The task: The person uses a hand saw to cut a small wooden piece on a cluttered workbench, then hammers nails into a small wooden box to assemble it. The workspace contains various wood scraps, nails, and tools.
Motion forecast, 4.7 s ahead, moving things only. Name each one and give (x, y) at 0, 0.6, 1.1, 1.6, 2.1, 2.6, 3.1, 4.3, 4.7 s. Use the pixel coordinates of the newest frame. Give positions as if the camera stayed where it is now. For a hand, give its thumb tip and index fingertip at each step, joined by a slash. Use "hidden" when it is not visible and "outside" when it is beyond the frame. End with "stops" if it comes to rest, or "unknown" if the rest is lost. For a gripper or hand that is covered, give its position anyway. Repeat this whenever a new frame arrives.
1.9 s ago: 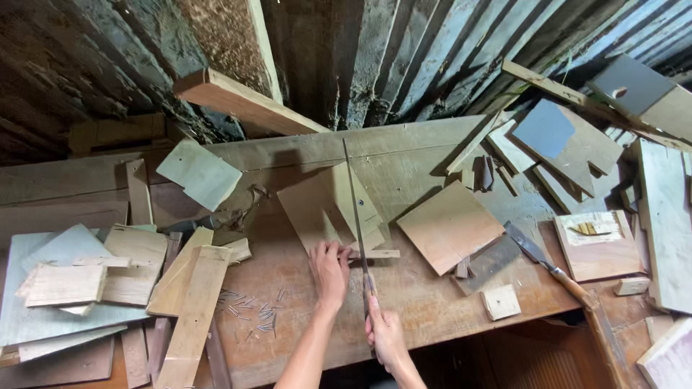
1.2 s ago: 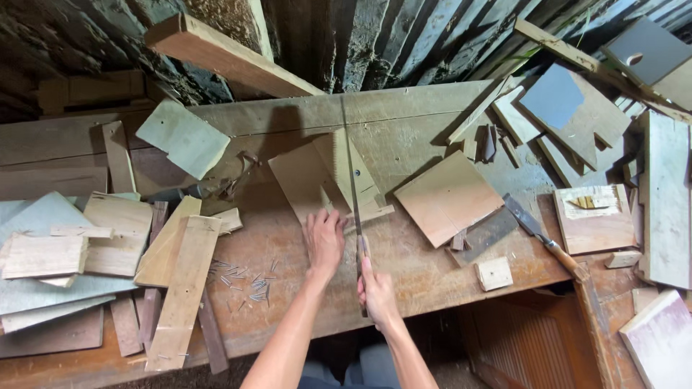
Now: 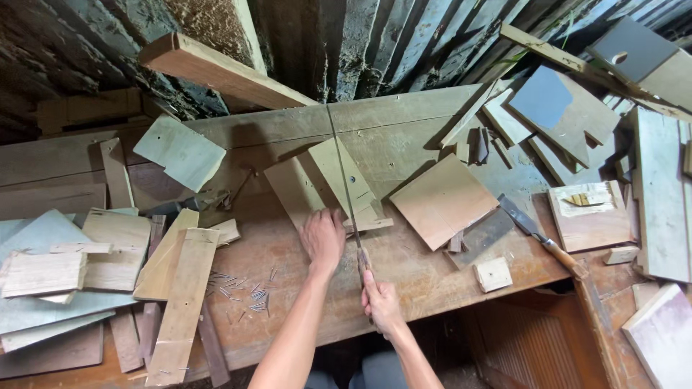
hand saw: (353, 216) (349, 220) (349, 220) (346, 208) (348, 213) (351, 214) (368, 218) (353, 227) (351, 220)
left hand: (334, 214)/(330, 218) (328, 200)/(329, 218) (330, 209)/(332, 226) (332, 206)/(331, 219) (334, 214)/(332, 226) (332, 213)/(335, 224) (330, 209)/(332, 225) (337, 247)/(329, 218) (342, 244)/(335, 223)
right hand: (367, 276)/(365, 306) (363, 274)/(358, 305) (362, 275)/(357, 306) (362, 273)/(357, 304) (363, 272)/(359, 304) (366, 272)/(363, 302) (381, 275)/(376, 308) (366, 271)/(364, 301) (366, 268)/(364, 298)

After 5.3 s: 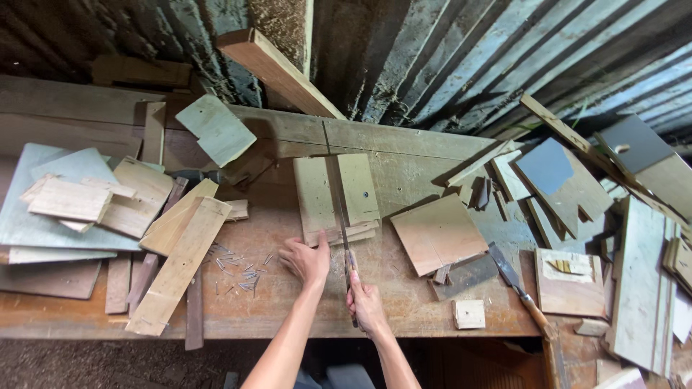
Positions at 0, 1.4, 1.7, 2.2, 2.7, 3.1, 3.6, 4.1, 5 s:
hand saw: (343, 229) (341, 224) (343, 222) (344, 225) (342, 224) (341, 213) (340, 217) (348, 208) (344, 218)
left hand: (324, 234)/(297, 242) (335, 231)/(295, 226) (337, 231)/(294, 226) (337, 233)/(296, 225) (336, 229)/(296, 224) (335, 230)/(298, 224) (335, 232)/(297, 224) (336, 230)/(294, 220) (335, 228)/(297, 227)
right hand: (355, 274)/(351, 303) (362, 273)/(362, 303) (360, 269)/(361, 300) (359, 264)/(359, 296) (358, 265)/(351, 290) (359, 264)/(359, 294) (358, 267)/(359, 298) (362, 255)/(360, 286) (360, 265)/(358, 296)

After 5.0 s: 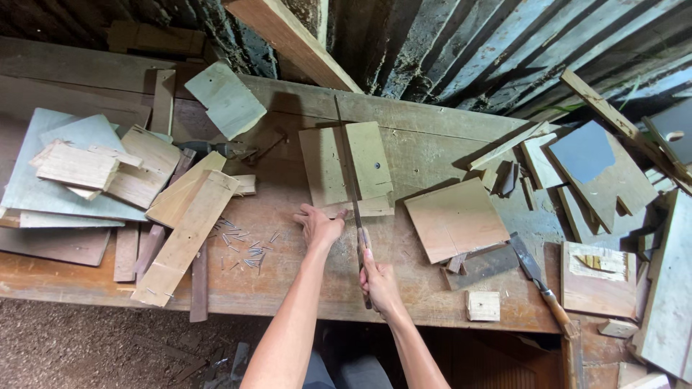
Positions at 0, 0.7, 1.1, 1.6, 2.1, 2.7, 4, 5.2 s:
hand saw: (355, 203) (347, 207) (351, 202) (349, 207) (339, 219) (341, 222) (342, 227) (339, 208)
thin wooden strip: (365, 213) (361, 215) (362, 211) (361, 213) (349, 223) (352, 222) stops
small wooden box assembly: (346, 169) (341, 171) (340, 170) (341, 170) (337, 184) (337, 185) (339, 185) (344, 181)
left hand: (345, 212)/(307, 209) (335, 215)/(306, 217) (333, 208)/(293, 209) (345, 225)/(340, 211) (324, 224)/(300, 223) (333, 227)/(300, 222) (330, 225)/(300, 216) (336, 230)/(304, 221)
right hand: (368, 253)/(364, 284) (366, 250)/(369, 282) (370, 254)/(369, 285) (367, 261)/(367, 291) (358, 268)/(358, 300) (355, 270)/(354, 301) (356, 266)/(357, 299) (356, 260)/(353, 292)

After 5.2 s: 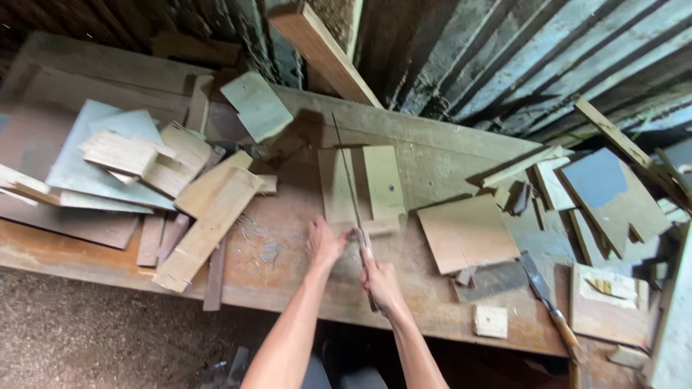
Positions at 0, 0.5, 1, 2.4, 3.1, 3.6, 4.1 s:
hand saw: (356, 212) (365, 231) (368, 221) (356, 228) (353, 216) (356, 217) (359, 216)
right hand: (370, 261)/(365, 293) (379, 275)/(374, 308) (382, 268)/(379, 300) (367, 267)/(365, 299) (367, 265)/(368, 293) (373, 267)/(369, 298) (374, 264)/(371, 296)

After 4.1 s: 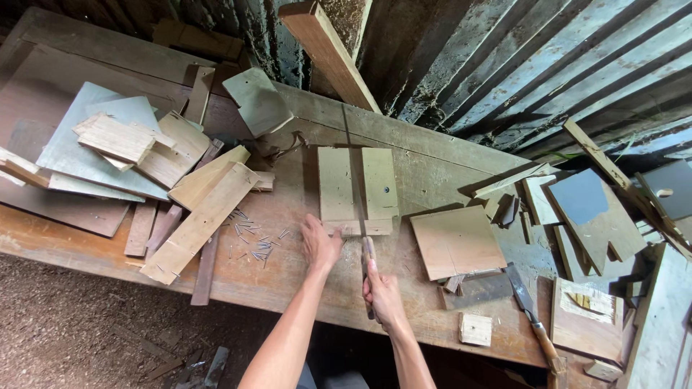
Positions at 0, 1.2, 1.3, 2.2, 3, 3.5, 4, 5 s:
hand saw: (361, 214) (344, 220) (344, 214) (354, 212) (355, 220) (351, 215) (351, 214) (348, 210)
left hand: (341, 229)/(315, 220) (321, 211)/(320, 231) (321, 212)/(321, 231) (316, 213)/(315, 227) (330, 211)/(327, 219) (326, 203)/(329, 227) stops
right hand: (373, 263)/(368, 295) (359, 269)/(355, 301) (358, 270)/(356, 301) (368, 260)/(364, 293) (370, 271)/(368, 302) (368, 267)/(366, 298) (367, 259)/(364, 290) (363, 264)/(358, 295)

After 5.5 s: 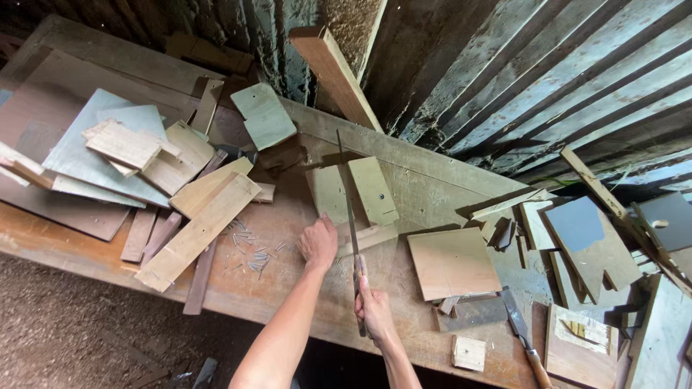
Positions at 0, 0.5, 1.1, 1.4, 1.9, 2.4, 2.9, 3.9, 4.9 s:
small wooden box assembly: (353, 201) (357, 202) (362, 204) (363, 202) (365, 199) (369, 197) (366, 198) stops
left hand: (326, 216)/(326, 232) (340, 260)/(335, 237) (335, 239)/(320, 249) (335, 240)/(319, 241) (334, 236)/(320, 231) (340, 233)/(328, 231) (341, 241)/(328, 236) (336, 232)/(328, 236) (339, 233)/(335, 233)

